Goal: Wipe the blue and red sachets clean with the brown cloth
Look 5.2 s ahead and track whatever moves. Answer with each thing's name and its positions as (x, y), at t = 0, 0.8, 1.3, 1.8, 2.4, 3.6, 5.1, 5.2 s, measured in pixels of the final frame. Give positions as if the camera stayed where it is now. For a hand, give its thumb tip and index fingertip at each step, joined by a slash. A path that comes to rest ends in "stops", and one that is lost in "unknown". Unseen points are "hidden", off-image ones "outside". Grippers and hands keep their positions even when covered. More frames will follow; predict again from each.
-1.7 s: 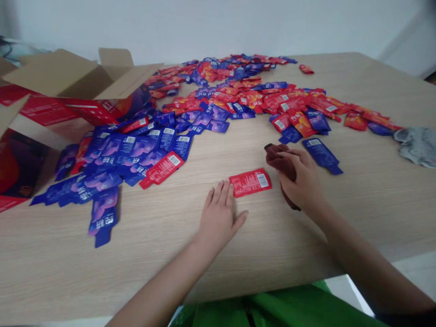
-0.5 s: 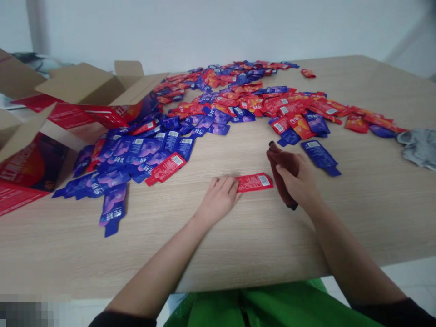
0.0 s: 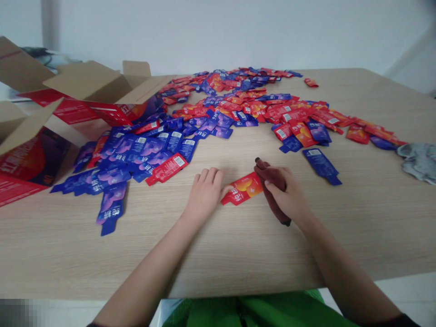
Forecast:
brown cloth: (272, 184) (260, 180) (246, 181) (236, 185) (235, 187) (271, 174) (241, 191) (251, 188)
red sachet: (244, 189) (245, 189) (241, 197) (237, 201) hidden (245, 187) (249, 185) (240, 193)
left hand: (230, 188)/(225, 176) (230, 212)/(232, 195) (230, 213)/(232, 197) (230, 213)/(231, 200) (231, 213)/(230, 202) (233, 215)/(232, 194) (233, 215)/(231, 200) (233, 215)/(231, 199)
right hand: (267, 181)/(265, 173) (260, 183)/(252, 174) (247, 195)/(240, 179) (238, 198)/(231, 183) (239, 201)/(231, 186) (262, 178)/(264, 171) (246, 202)/(232, 187) (253, 201)/(240, 186)

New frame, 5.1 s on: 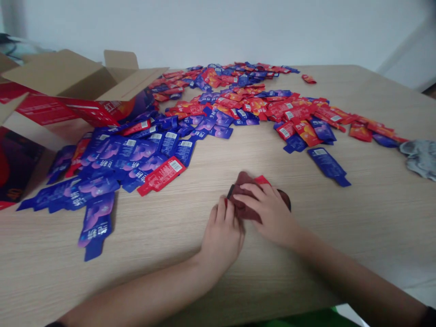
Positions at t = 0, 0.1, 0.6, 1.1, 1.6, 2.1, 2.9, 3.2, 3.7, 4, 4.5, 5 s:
brown cloth: (248, 198) (257, 194) (246, 195) (247, 197) (259, 193) (273, 185) (260, 188) (269, 181) (272, 179) (271, 192) (257, 203) (264, 197)
red sachet: (255, 190) (245, 199) (255, 190) (256, 190) (246, 199) (251, 196) (249, 199) (251, 197) (253, 197) (252, 197) (245, 201) (248, 201)
right hand: (254, 210)/(237, 195) (260, 208)/(245, 192) (247, 210)/(234, 193) (249, 211)/(239, 197) (260, 207)/(250, 194) (266, 194)/(259, 182) (256, 198)/(248, 185) (262, 191)/(255, 177) (265, 190)/(260, 174) (266, 200)/(259, 187) (258, 215)/(248, 201) (257, 206)/(248, 192)

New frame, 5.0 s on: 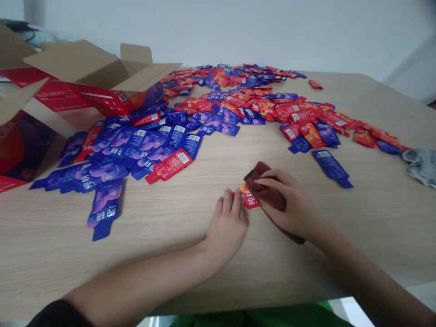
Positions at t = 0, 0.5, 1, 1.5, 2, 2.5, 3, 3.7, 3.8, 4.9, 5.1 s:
brown cloth: (268, 191) (297, 183) (273, 194) (261, 193) (275, 190) (300, 192) (310, 192) (251, 192) (260, 190) (284, 177) (247, 178)
red sachet: (251, 196) (260, 193) (255, 194) (248, 197) (254, 194) (262, 191) (268, 191) (251, 199) (248, 200) (263, 196) (263, 196)
left hand: (242, 216)/(242, 201) (242, 216)/(242, 201) (242, 215)/(243, 198) (243, 215)/(242, 199) (242, 216)/(243, 199) (248, 202)/(242, 200) (253, 196)/(250, 188) (244, 218)/(244, 208) (245, 218)/(246, 202) (239, 218)/(246, 204) (238, 216)/(243, 203)
right hand: (262, 199)/(253, 186) (288, 181)/(283, 175) (265, 199)/(261, 186) (262, 206)/(258, 188) (266, 202)/(263, 184) (291, 192)/(286, 184) (300, 188)/(298, 175) (245, 203)/(240, 185) (252, 201)/(248, 185) (276, 175)/(276, 164) (245, 186)/(243, 169)

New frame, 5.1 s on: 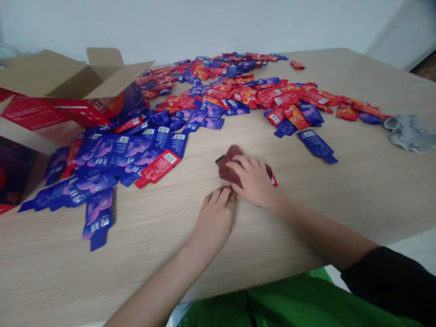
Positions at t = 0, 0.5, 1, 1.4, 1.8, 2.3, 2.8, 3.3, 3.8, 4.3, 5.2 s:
brown cloth: (234, 169) (268, 160) (273, 164) (237, 172) (271, 158) (277, 135) (268, 161) (238, 173) (234, 176) (263, 163) (273, 168)
right hand: (234, 177)/(230, 160) (260, 161)/(259, 148) (268, 167)/(266, 155) (233, 181)/(229, 167) (265, 162)/(262, 149) (271, 146)/(268, 129) (264, 162)/(261, 154) (235, 183)/(231, 169) (235, 188)/(230, 171) (254, 168)/(254, 157) (268, 172)/(265, 158)

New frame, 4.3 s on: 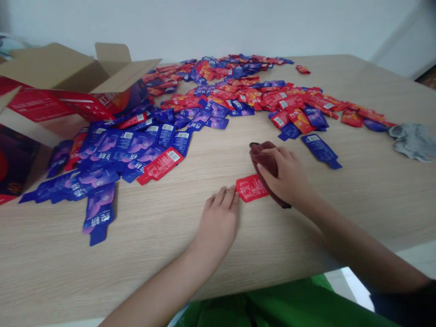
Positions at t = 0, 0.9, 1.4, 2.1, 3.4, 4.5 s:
brown cloth: (267, 164) (277, 170) (258, 170) (275, 167) (244, 173) (276, 160)
red sachet: (253, 187) (256, 187) (250, 187) (257, 185) (245, 193) (257, 184)
right hand: (258, 169)/(258, 158) (272, 174)/(269, 160) (254, 181)/(250, 165) (271, 170)/(269, 156) (243, 183)/(239, 166) (271, 161)/(267, 149)

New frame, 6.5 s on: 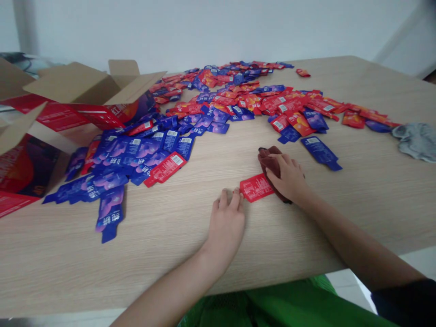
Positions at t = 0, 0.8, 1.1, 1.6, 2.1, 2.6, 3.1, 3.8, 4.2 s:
brown cloth: (272, 167) (243, 173) (270, 168) (259, 174) (243, 177) (242, 174) (258, 166) (244, 178) (278, 170)
right hand: (270, 169)/(269, 157) (242, 178)/(240, 165) (267, 170)/(267, 158) (256, 183)/(254, 169) (242, 187)/(238, 172) (241, 186)/(239, 170) (252, 177)/(252, 161) (244, 190)/(241, 174) (272, 172)/(273, 160)

